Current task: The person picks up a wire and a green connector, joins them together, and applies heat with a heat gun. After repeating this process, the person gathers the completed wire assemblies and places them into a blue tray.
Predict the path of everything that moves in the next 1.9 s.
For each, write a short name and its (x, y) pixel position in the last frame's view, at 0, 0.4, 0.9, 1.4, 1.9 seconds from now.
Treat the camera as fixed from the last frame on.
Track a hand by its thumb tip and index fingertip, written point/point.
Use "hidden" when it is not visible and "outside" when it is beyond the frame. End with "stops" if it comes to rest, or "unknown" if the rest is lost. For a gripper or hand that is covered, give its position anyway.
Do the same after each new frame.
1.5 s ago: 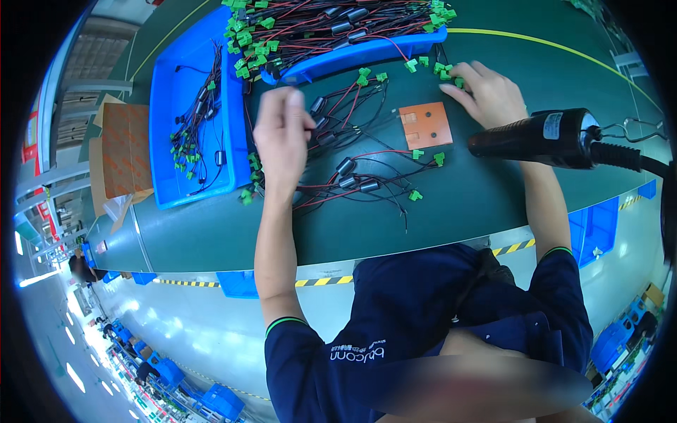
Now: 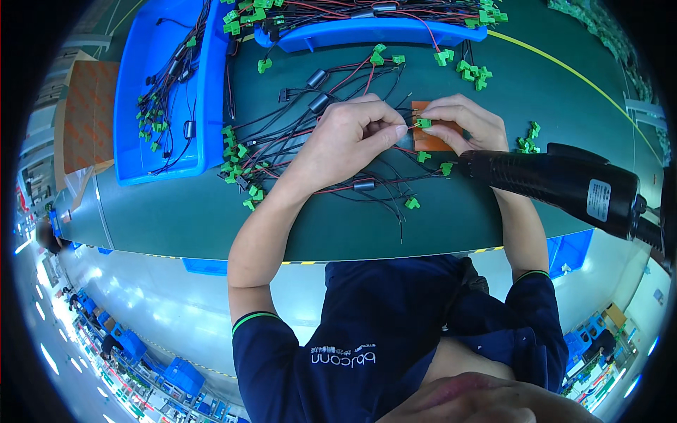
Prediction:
small green connector: (424, 123) (422, 128) (421, 134) stops
red and black wire assembly with ferrite core: (309, 135) (307, 142) (305, 147) (326, 142) (326, 141)
right hand: (428, 130)/(424, 112) (427, 132)/(424, 117) (427, 140)/(425, 125) (426, 143)/(428, 132) (553, 199)/(584, 103)

